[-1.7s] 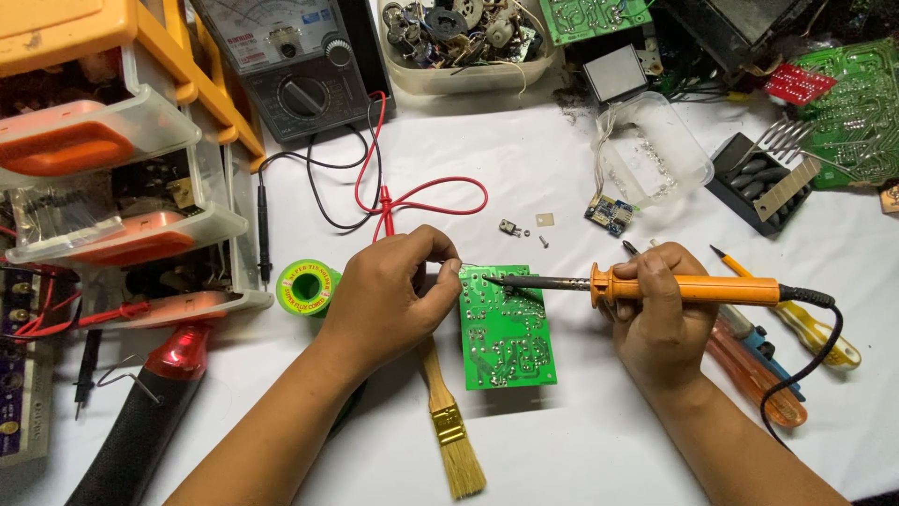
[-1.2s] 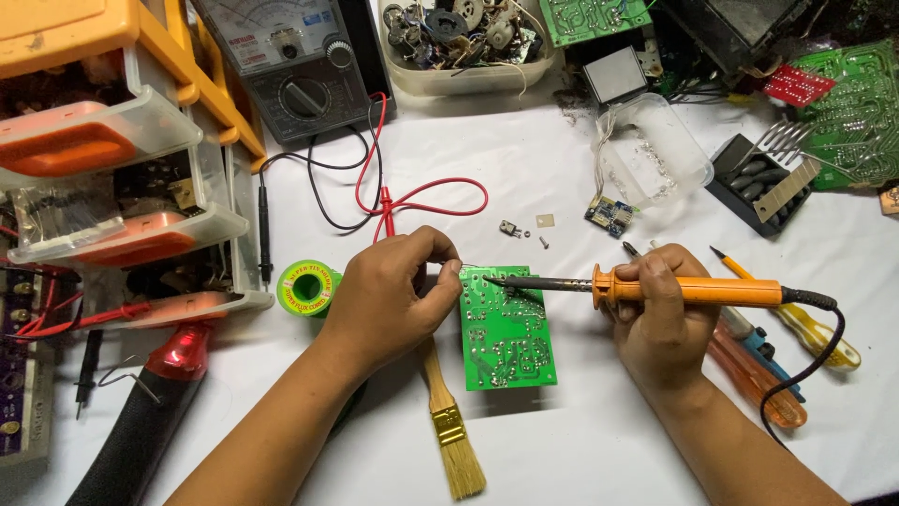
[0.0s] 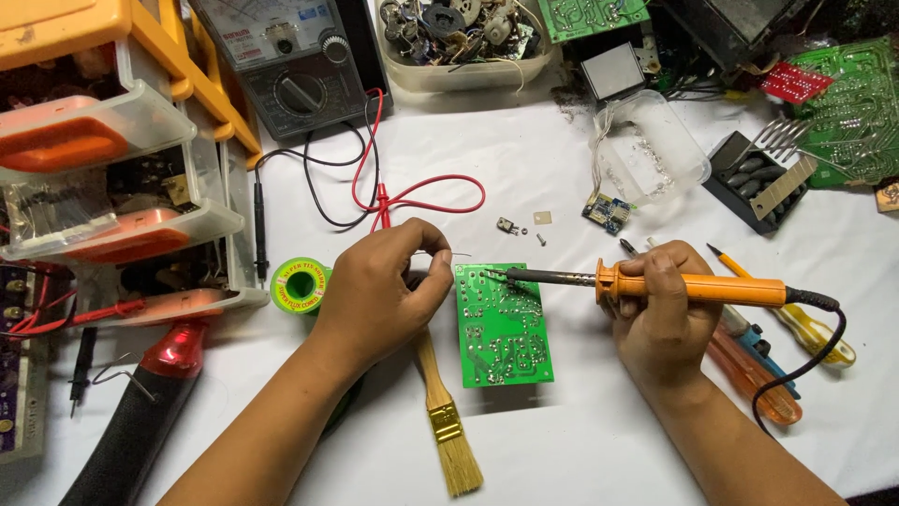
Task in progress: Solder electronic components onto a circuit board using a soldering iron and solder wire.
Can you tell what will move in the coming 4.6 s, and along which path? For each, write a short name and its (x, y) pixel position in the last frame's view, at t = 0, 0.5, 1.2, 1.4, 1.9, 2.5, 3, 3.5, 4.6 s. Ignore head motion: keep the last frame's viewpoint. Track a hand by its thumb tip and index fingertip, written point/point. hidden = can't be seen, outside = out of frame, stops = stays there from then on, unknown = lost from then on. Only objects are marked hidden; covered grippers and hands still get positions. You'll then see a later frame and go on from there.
orange soldering iron: (635, 284) (684, 246) (632, 272) (628, 278) (618, 283) stops
thin silver solder wire: (459, 253) (453, 243) (449, 275) (450, 275) (457, 276) stops
left hand: (444, 254)/(446, 251) (436, 250)/(426, 252) (434, 285)/(425, 288) (431, 286)/(429, 285) (438, 283)/(436, 283) (443, 286)/(438, 287) (444, 286)/(439, 286) (445, 286)/(440, 285) (443, 280)/(445, 273)
right hand: (654, 252)/(634, 279) (724, 215)/(695, 236) (658, 244)/(635, 265) (651, 249)/(629, 269) (640, 254)/(619, 277) (635, 255)/(616, 277) (635, 256)/(616, 279) (636, 257)/(615, 279) (633, 252)/(608, 274)

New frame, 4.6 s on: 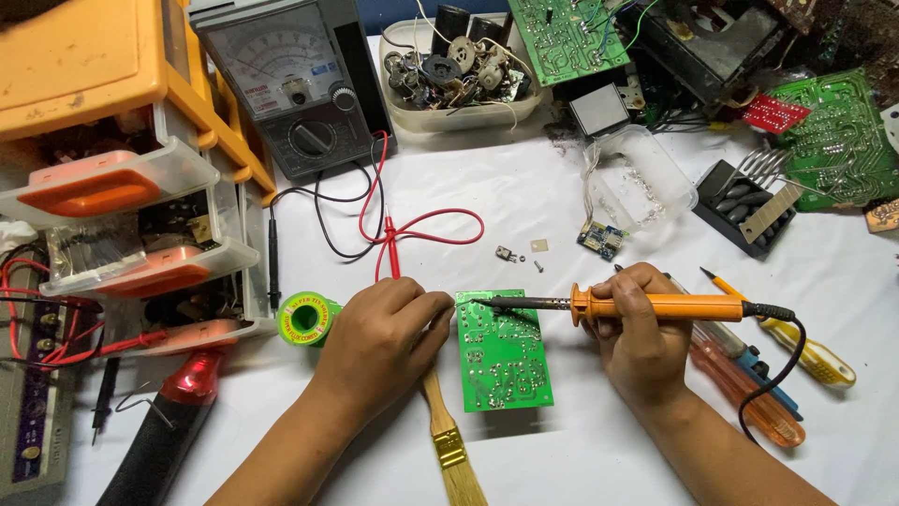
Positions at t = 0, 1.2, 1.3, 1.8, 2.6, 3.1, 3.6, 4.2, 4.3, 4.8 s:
right hand: (624, 278)/(601, 299) (621, 279)/(600, 298) (622, 279)/(602, 299) (624, 278)/(604, 299) (632, 277)/(611, 301) (620, 290)/(602, 310) stops

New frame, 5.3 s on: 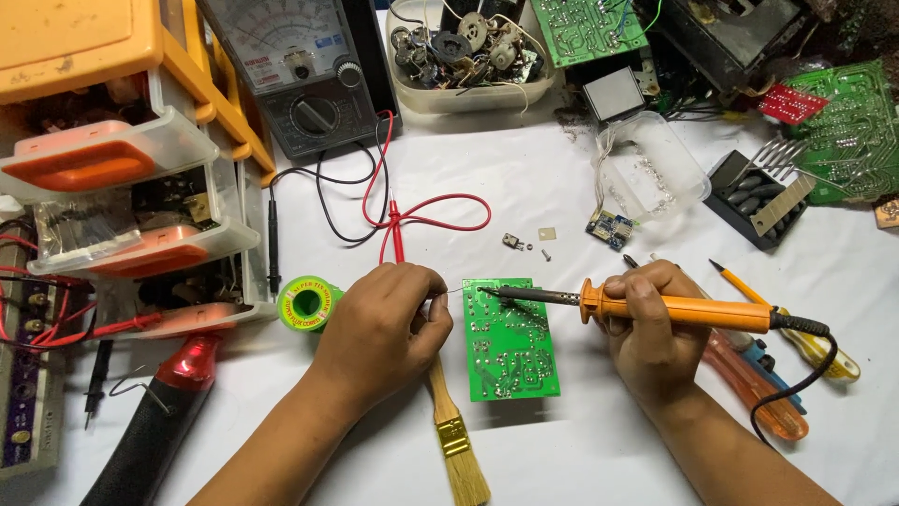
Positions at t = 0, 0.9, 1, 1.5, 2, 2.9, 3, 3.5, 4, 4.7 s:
orange soldering iron: (621, 306) (658, 282) (658, 281) (652, 283) (635, 290) (626, 291) stops
thin silver solder wire: (457, 290) (454, 285) (459, 282) (464, 285) (475, 299) stops
left hand: (439, 297)/(441, 293) (437, 291)/(431, 287) (443, 290)/(436, 287) (448, 293)/(447, 286) (458, 307)/(451, 306) (458, 307)/(455, 300) stops
right hand: (637, 281)/(615, 299) (687, 255)/(658, 278) (687, 251)/(661, 274) (682, 251)/(654, 274) (656, 263)/(643, 286) (645, 261)/(623, 283) stops

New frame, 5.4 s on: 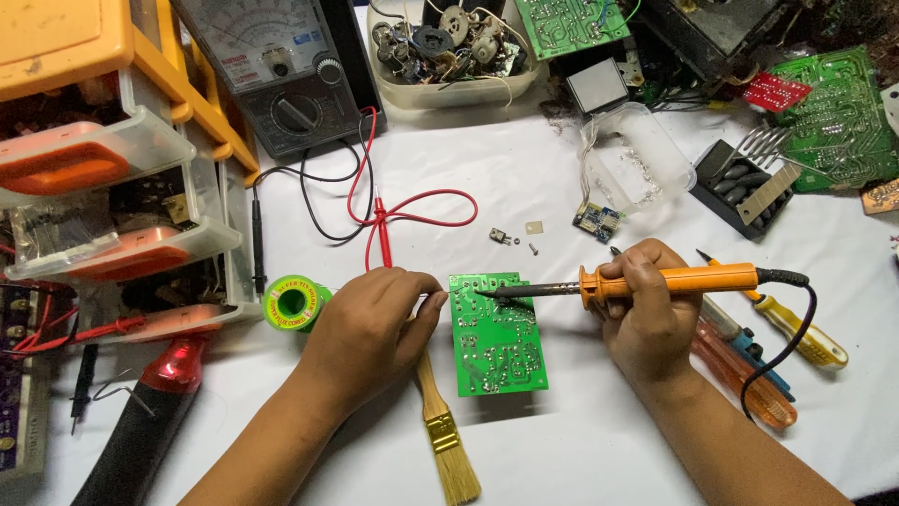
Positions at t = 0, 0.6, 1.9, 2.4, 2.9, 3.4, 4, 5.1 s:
orange soldering iron: (618, 287) (616, 286) (624, 280) (640, 271) (662, 258) (675, 257) (671, 252) (666, 253)
thin silver solder wire: (457, 290) (456, 291) (455, 285) (449, 278) (433, 272) (444, 283) stops
left hand: (438, 295)/(437, 288) (438, 296)/(437, 289) (435, 289)/(435, 284) (430, 284)/(424, 283) (409, 279)/(408, 283) (423, 294)/(417, 289) stops
right hand: (628, 254)/(613, 279) (628, 257)/(609, 281) (651, 253)/(626, 278) (668, 243)/(641, 265) (701, 229)/(663, 248) (716, 228)/(679, 249) (710, 223)/(676, 242) (705, 225)/(671, 244)

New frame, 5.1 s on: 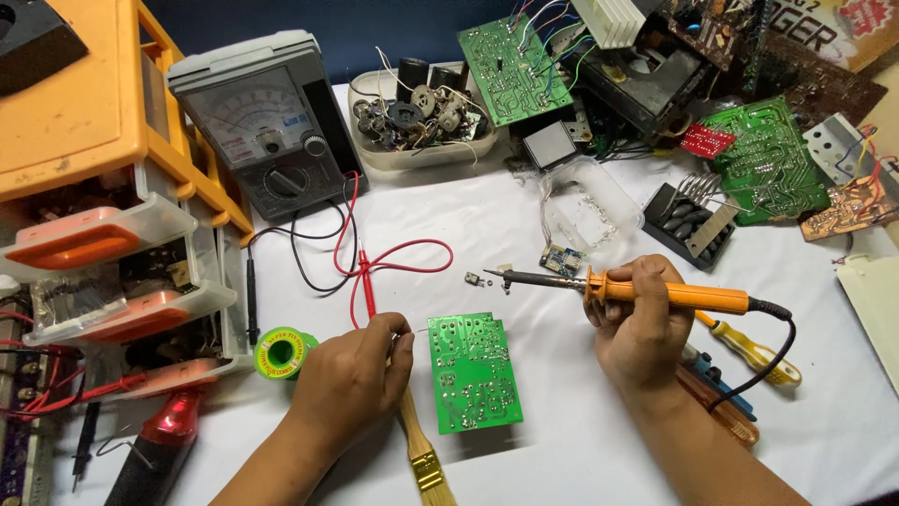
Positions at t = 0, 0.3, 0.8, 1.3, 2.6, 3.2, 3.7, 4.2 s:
orange soldering iron: (615, 290) (609, 293) (679, 311) (644, 338) (628, 339) stops
thin silver solder wire: (423, 330) (424, 327) (422, 311) (472, 316) (482, 326) (483, 329) (483, 329) (480, 322)
left hand: (404, 339)/(400, 332) (406, 336)/(400, 334) (402, 325)/(394, 320) (454, 321)/(452, 324) (467, 331)/(462, 325) (467, 332)/(462, 326) (467, 329)/(463, 329) (461, 323)/(461, 322)
right hand: (644, 264)/(620, 281) (640, 264)/(614, 285) (715, 283)/(687, 300) (666, 316)/(651, 334) (648, 316)/(635, 335) (646, 315)/(630, 333) stops

